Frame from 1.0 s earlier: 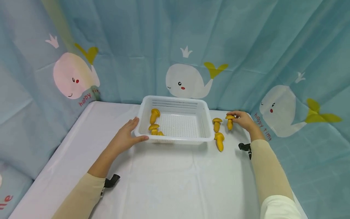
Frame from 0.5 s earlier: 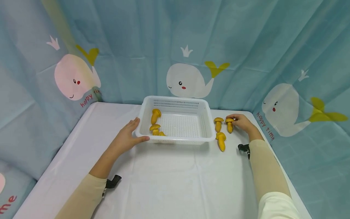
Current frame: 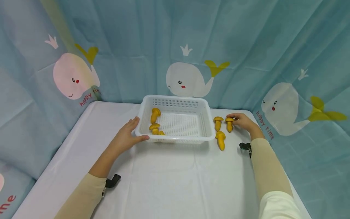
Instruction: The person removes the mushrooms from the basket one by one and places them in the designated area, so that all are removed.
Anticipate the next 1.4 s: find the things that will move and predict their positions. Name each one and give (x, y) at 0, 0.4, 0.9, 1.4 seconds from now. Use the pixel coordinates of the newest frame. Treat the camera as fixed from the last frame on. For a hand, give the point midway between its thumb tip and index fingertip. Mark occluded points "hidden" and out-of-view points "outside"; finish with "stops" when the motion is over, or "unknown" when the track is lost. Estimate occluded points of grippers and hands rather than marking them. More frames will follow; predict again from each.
right hand: (228, 120) (229, 117) (227, 103) (217, 88)

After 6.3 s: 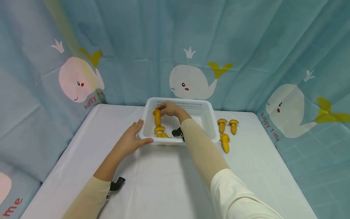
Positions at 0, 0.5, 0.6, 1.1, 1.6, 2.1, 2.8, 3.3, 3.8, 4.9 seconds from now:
yellow mushroom: (157, 117) (157, 111) (158, 110) (160, 108) (163, 108) (177, 111) (198, 127) (217, 131) (229, 131) (238, 141)
right hand: (153, 112) (153, 106) (154, 105) (157, 103) (160, 102) (174, 104) (197, 120) (215, 125) (228, 125) (235, 135)

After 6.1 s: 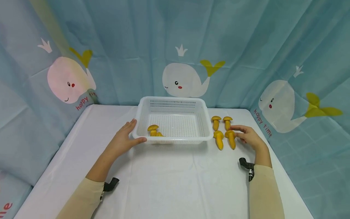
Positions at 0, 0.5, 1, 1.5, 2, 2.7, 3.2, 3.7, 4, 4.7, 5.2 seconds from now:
yellow mushroom: (153, 130) (153, 130) (153, 130) (153, 130) (153, 130) (153, 130) (153, 130) (153, 130) (151, 130) (153, 129) (161, 126)
right hand: (230, 131) (227, 119) (209, 110) (184, 108) (166, 110) (144, 119) (145, 123) (147, 126) (148, 127) (150, 126) (157, 121)

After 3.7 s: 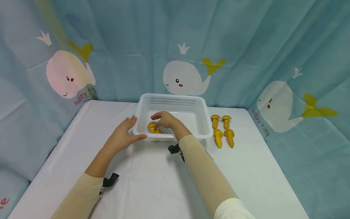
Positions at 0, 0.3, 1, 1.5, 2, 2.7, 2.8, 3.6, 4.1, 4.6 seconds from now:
yellow mushroom: (152, 128) (152, 128) (153, 126) (162, 124) (173, 117) (185, 115) (187, 115) (210, 115) (226, 112) (237, 114)
right hand: (148, 123) (149, 124) (150, 123) (158, 118) (170, 112) (181, 108) (184, 109) (208, 108) (225, 106) (235, 108)

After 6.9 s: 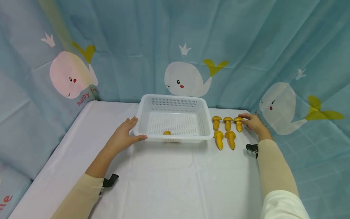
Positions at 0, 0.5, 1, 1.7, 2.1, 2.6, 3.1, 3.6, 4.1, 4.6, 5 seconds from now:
right hand: (238, 119) (239, 111) (233, 104) (214, 101) (200, 105) (184, 110) (170, 117) (163, 125) (162, 129) (162, 134) (162, 133)

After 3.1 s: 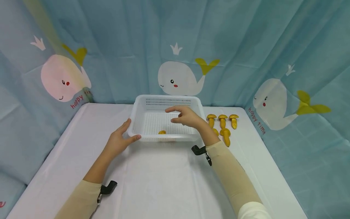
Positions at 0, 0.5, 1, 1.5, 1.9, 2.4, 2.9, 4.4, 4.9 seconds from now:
yellow mushroom: (162, 133) (162, 133) (162, 133) (162, 133) (162, 133) (162, 133) (164, 127) (191, 123) (205, 128)
right hand: (164, 117) (157, 125) (157, 129) (157, 134) (156, 133) (156, 133) (156, 124) (187, 117) (202, 121)

